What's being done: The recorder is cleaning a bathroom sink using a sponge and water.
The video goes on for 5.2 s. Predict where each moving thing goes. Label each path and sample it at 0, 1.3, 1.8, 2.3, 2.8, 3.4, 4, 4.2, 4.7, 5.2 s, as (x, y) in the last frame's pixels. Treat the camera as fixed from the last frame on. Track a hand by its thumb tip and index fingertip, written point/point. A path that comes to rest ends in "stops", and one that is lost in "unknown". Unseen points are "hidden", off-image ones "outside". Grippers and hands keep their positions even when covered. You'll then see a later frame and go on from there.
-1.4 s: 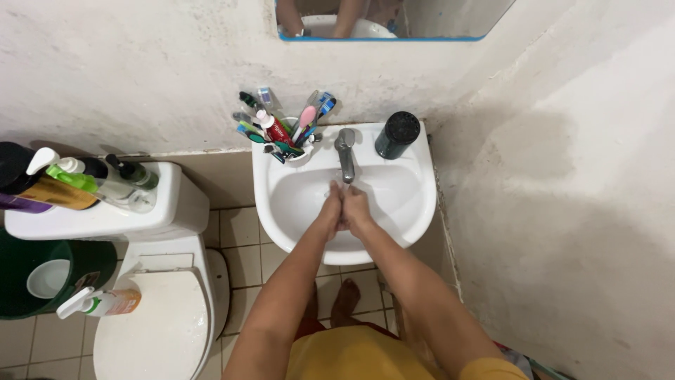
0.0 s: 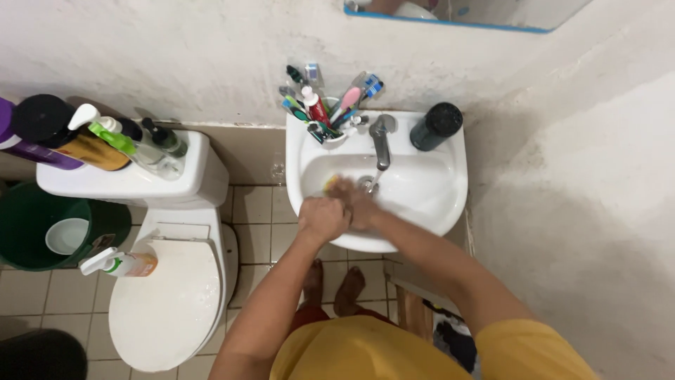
yellow and green sponge: (333, 185) (377, 178) (372, 196) (397, 194) (428, 191) (465, 114) (363, 182) (365, 186) (370, 190) (375, 194)
left hand: (346, 211)/(335, 220) (343, 214)/(334, 221) (343, 213)/(335, 221) (339, 216)/(332, 220) (371, 168)/(363, 172) (394, 166)/(392, 156) (340, 166)/(352, 162) (349, 167)/(358, 166) (373, 187)/(374, 159) (379, 191)/(381, 175)
right hand: (342, 213)/(337, 187) (382, 194)/(369, 187) (370, 202)/(365, 202) (387, 189)/(385, 184) (424, 209)/(418, 204) (453, 127)/(454, 108) (371, 171)/(365, 167) (367, 177)/(365, 172) (393, 163)/(412, 149) (395, 161)/(389, 126)

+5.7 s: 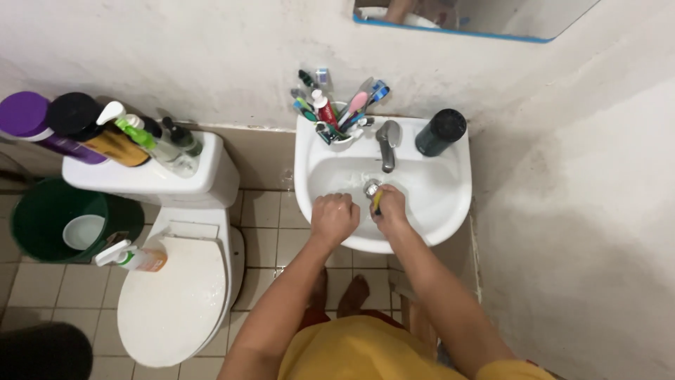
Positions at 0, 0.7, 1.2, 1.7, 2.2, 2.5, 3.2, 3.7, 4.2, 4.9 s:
yellow and green sponge: (377, 202) (333, 189) (293, 177) (288, 143) hidden hidden hidden hidden (359, 219) (457, 116)
left hand: (352, 203)/(347, 209) (303, 193)/(293, 185) (290, 192)/(303, 207) (268, 183)/(281, 197) (316, 197)/(312, 199) (319, 198)/(314, 200) (322, 196)/(318, 197) (320, 194)/(314, 196) (345, 213)/(325, 221) (398, 219)/(386, 230)
right hand: (383, 195)/(378, 189) (366, 231)/(366, 235) (299, 203)/(292, 180) (286, 164)/(284, 148) (326, 202)/(329, 199) (357, 203)/(361, 191) (360, 192)/(372, 179) (371, 219)/(370, 220) (371, 235)/(365, 223) (453, 131)/(451, 119)

